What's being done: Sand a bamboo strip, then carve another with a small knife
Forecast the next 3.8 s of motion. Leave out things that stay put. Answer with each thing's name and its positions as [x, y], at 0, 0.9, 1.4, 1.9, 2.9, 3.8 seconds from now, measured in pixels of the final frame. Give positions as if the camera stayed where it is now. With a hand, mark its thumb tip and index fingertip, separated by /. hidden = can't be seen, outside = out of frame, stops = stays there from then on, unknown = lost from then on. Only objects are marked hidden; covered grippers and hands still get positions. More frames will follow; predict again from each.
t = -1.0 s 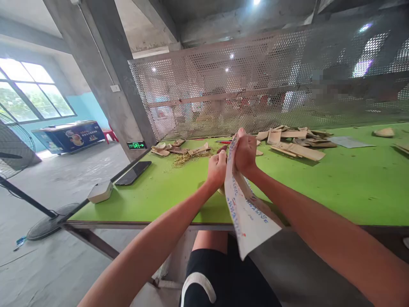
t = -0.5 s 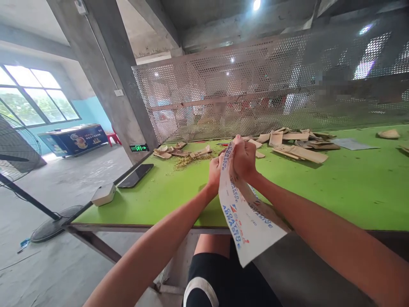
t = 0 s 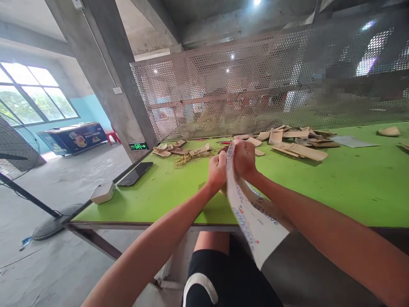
white printed sandpaper sheet: [253, 215] hidden hidden [262, 190] [250, 209] [255, 202]
short curved bamboo strip: [223, 188] [222, 175] [227, 168] [232, 169] [224, 168] [227, 181]
left hand: [227, 153]/[224, 165] [220, 153]/[221, 162] [222, 144]/[222, 158] [231, 147]/[227, 162] [225, 146]/[222, 160] [227, 148]/[224, 161]

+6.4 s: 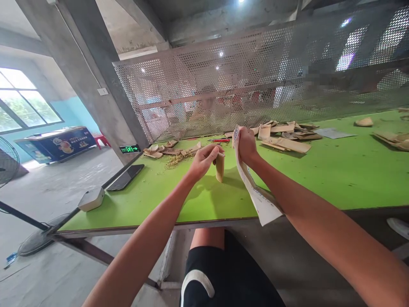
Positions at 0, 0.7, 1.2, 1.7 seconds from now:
left hand: [221, 147]/[225, 155] [220, 154]/[227, 148] [220, 158]/[225, 148] [224, 157]/[225, 151]

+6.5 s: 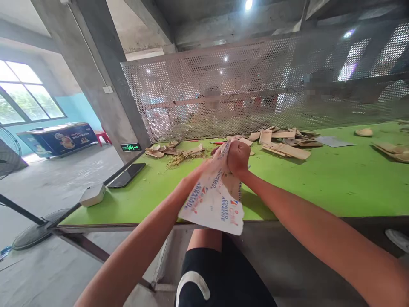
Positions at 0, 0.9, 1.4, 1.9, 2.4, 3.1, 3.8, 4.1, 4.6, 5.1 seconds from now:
white printed sandpaper sheet: [214, 196] [245, 184] stops
short curved bamboo strip: hidden [216, 152] [215, 156] [219, 157] [218, 159] [214, 162] [221, 154] [223, 151] [212, 150] [209, 146]
left hand: [231, 168]/[229, 150] [215, 157]/[218, 150] [207, 160]/[211, 159] [215, 158]/[219, 153] [216, 156]/[217, 141] [209, 146]/[207, 148] [221, 156]/[212, 139] [225, 158]/[218, 142] [209, 148]/[208, 143] [211, 151]/[210, 141]
right hand: [233, 136]/[233, 153] [239, 134]/[245, 145] [213, 146]/[215, 151] [223, 142]/[219, 142] [221, 142]/[216, 146] [217, 143]/[211, 146] [223, 141]/[222, 146] [226, 140]/[223, 143] [215, 156]/[210, 147] [215, 153]/[211, 141]

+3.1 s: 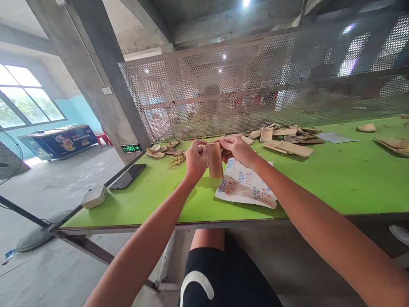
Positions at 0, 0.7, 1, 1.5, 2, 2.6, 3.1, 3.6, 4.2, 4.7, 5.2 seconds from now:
short curved bamboo strip: [215, 160] [222, 152] [224, 149] [213, 149] [210, 145] [212, 141] [213, 145] [214, 146] [207, 139] [207, 140] [210, 145]
left hand: [209, 145]/[208, 147] [222, 155]/[213, 137] [225, 156]/[218, 141] [209, 147]/[208, 142] [211, 150]/[210, 140] [216, 145]/[212, 141] [207, 139]/[213, 137] [210, 142]/[213, 138] [219, 151]/[206, 135] [220, 154]/[207, 135] [216, 150]/[209, 142]
right hand: [217, 142]/[211, 145] [224, 140]/[222, 145] [226, 138]/[224, 141] [215, 155]/[210, 146] [216, 151]/[211, 140] [220, 137]/[219, 143] [219, 144]/[216, 143] [221, 143]/[219, 146] [215, 148]/[219, 144] [217, 140]/[216, 145] [218, 147]/[212, 143]

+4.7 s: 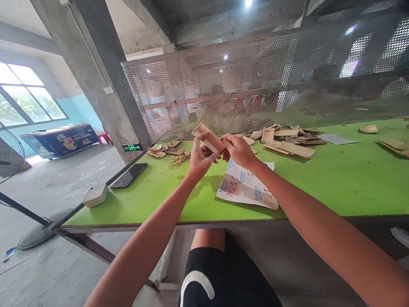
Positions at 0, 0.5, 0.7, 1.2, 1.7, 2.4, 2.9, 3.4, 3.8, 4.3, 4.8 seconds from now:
white printed sandpaper sheet: [247, 185] [247, 185] [247, 185] [247, 185] [247, 185] [252, 170] [275, 160] [267, 172] [267, 172] [263, 173] [268, 172]
short curved bamboo strip: [209, 140] [211, 145] [214, 148] [215, 150] [212, 170] [208, 175] [217, 173] stops
left hand: [221, 154]/[209, 135] [218, 150]/[210, 142] [218, 150]/[217, 148] [215, 152]/[215, 147] [219, 162]/[218, 166] [214, 175]/[213, 168] [218, 179]/[220, 168] [209, 169]/[203, 173] [208, 164]/[209, 170] [209, 163]/[208, 169] [211, 165]/[205, 169]
right hand: [219, 140]/[217, 145] [220, 147]/[213, 143] [220, 147]/[213, 145] [222, 150]/[220, 150] [223, 158]/[218, 152] [249, 150]/[244, 146] [271, 124]/[267, 129] [223, 163]/[223, 166] [213, 160]/[220, 168] [212, 159]/[219, 170] [215, 156]/[222, 168]

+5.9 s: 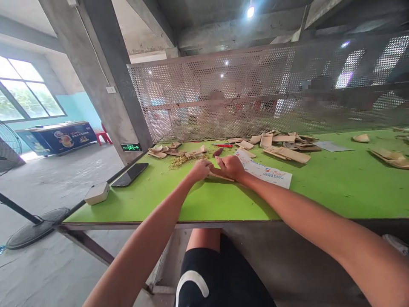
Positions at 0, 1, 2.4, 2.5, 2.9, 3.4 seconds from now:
white printed sandpaper sheet: [265, 173] [275, 174] [272, 178] [271, 177] [269, 178] [264, 182]
left hand: [212, 167]/[208, 172] [214, 168]/[215, 168] [213, 174]/[220, 168] [218, 177]/[222, 170] [223, 180]/[221, 171] [221, 177]/[219, 172]
right hand: [215, 159]/[221, 169] [239, 144]/[240, 153] [229, 147]/[231, 160] [226, 150]/[228, 163] [225, 149]/[225, 162] [219, 149]/[225, 162]

